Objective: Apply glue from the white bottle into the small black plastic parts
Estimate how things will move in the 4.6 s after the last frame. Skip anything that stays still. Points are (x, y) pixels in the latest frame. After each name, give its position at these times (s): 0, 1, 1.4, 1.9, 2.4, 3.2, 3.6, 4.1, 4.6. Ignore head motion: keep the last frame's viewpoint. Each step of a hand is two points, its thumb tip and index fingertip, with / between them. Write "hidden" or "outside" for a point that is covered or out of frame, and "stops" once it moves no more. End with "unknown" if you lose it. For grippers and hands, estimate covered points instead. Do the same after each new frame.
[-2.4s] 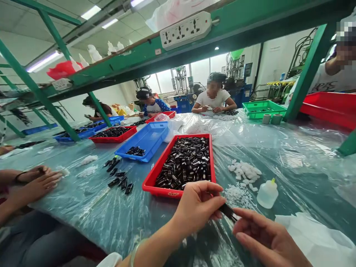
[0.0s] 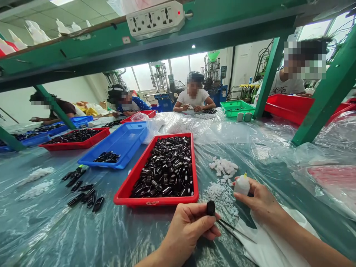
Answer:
white glue bottle with yellow nozzle: hidden (239, 198) (239, 203) (241, 210) (241, 214) (242, 216) (241, 214) stops
small black plastic part: (211, 208) (221, 223) (222, 225) (226, 233) (229, 237) (230, 239) (229, 236) stops
left hand: (219, 215)/(221, 218) (230, 235)/(232, 239) (232, 236)/(232, 242) (234, 246)/(237, 251) (236, 251)/(239, 255) (238, 252)/(240, 257) (238, 252)/(239, 258) (232, 246)/(237, 257) (233, 246)/(238, 257)

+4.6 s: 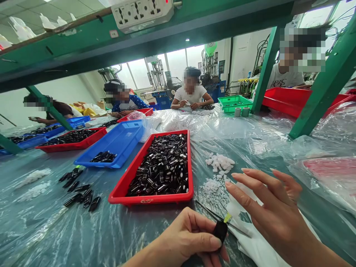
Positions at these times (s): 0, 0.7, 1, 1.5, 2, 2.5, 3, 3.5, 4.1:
white glue bottle with yellow nozzle: (234, 207) (235, 210) (234, 210) (234, 209) (234, 209) (235, 207) (235, 212) (236, 215) (236, 212)
small black plastic part: (220, 231) (221, 234) (222, 234) (221, 234) (221, 234) (219, 234) (222, 237) (223, 242) (222, 239)
left hand: (224, 242)/(230, 253) (224, 246)/(229, 254) (224, 245)/(229, 254) (225, 248)/(230, 255) (226, 248)/(230, 254) (224, 254)/(229, 250) (222, 249)/(228, 260) (223, 250)/(230, 262) (223, 250)/(228, 259)
right hand: (250, 195)/(229, 190) (250, 198)/(228, 191) (250, 198)/(228, 191) (250, 195)/(229, 190) (251, 195)/(229, 190) (255, 192)/(230, 188) (250, 196)/(229, 195) (249, 196)/(228, 197) (248, 193)/(228, 194)

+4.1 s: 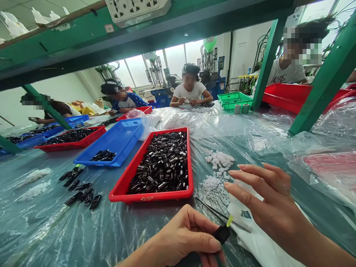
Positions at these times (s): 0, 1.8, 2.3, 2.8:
white glue bottle with yellow nozzle: (235, 208) (242, 183) stops
small black plastic part: (222, 234) (204, 210) (211, 217) (210, 217)
left hand: (223, 246)/(228, 254) (204, 220)/(204, 209) (216, 235)/(214, 214) (214, 235)/(213, 216)
right hand: (248, 189)/(228, 191) (231, 199)/(231, 214) unknown

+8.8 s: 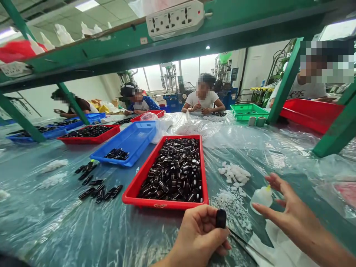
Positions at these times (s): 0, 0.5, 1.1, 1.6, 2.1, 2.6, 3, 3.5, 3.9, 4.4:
white glue bottle with yellow nozzle: (261, 200) (259, 197) (257, 206) (257, 210) (256, 217) (257, 218) (258, 221) stops
small black plastic part: (221, 219) (224, 221) (232, 233) (235, 237) (236, 238) (236, 239) (238, 241) stops
left hand: (237, 230)/(224, 221) (238, 233)/(229, 223) (246, 251)/(233, 236) (248, 257)/(236, 240) (247, 253)/(237, 239) (245, 256)/(235, 240) (249, 257)/(238, 242) (247, 255)/(236, 240) (246, 258)/(236, 239) (247, 259)/(240, 241)
right hand: (255, 195)/(268, 173) (249, 200)/(247, 190) (273, 205)/(246, 190) (278, 205)/(247, 193) (273, 205)/(248, 198) (274, 207)/(249, 199) (275, 209)/(249, 200) (274, 210)/(250, 198) (275, 209)/(251, 199) (274, 209)/(252, 201)

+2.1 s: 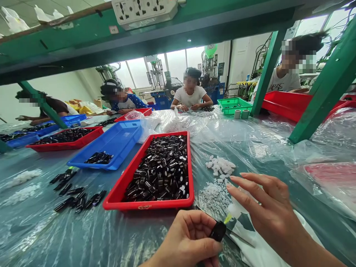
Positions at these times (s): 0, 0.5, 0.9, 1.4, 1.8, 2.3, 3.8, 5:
left hand: (227, 245)/(220, 232) (225, 248)/(218, 233) (229, 249)/(221, 234) (227, 247)/(219, 233) (226, 250)/(220, 232) (227, 251)/(223, 234) (217, 232)/(219, 219) (226, 245)/(229, 242)
right hand: (251, 195)/(229, 191) (251, 197)/(230, 192) (252, 198)/(230, 193) (251, 199)/(231, 191) (252, 198)/(231, 191) (251, 199)/(233, 194) (260, 196)/(231, 189) (257, 197)/(229, 189)

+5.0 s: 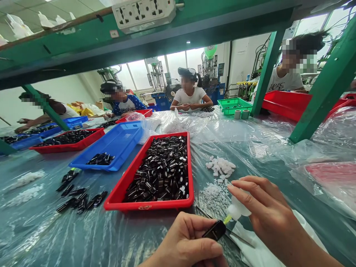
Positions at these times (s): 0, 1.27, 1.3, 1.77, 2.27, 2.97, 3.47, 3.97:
white glue bottle with yellow nozzle: (238, 208) (238, 210) (238, 210) (237, 209) (237, 209) (243, 190) stops
small black plastic part: (215, 231) (215, 234) (215, 234) (214, 232) (213, 231) (207, 222) (203, 217) (202, 212)
left hand: (225, 245)/(229, 242) (225, 250)/(227, 256) (225, 250)/(226, 256) (225, 248)/(226, 253) (224, 247)/(225, 250) (216, 230)/(207, 222) (214, 221)/(205, 219) (210, 217)/(204, 215)
right hand: (256, 196)/(229, 189) (255, 195)/(229, 191) (255, 195)/(229, 191) (255, 197)/(229, 190) (255, 196)/(230, 191) (238, 192)/(232, 181) (243, 182)/(252, 161) (226, 250)/(226, 266)

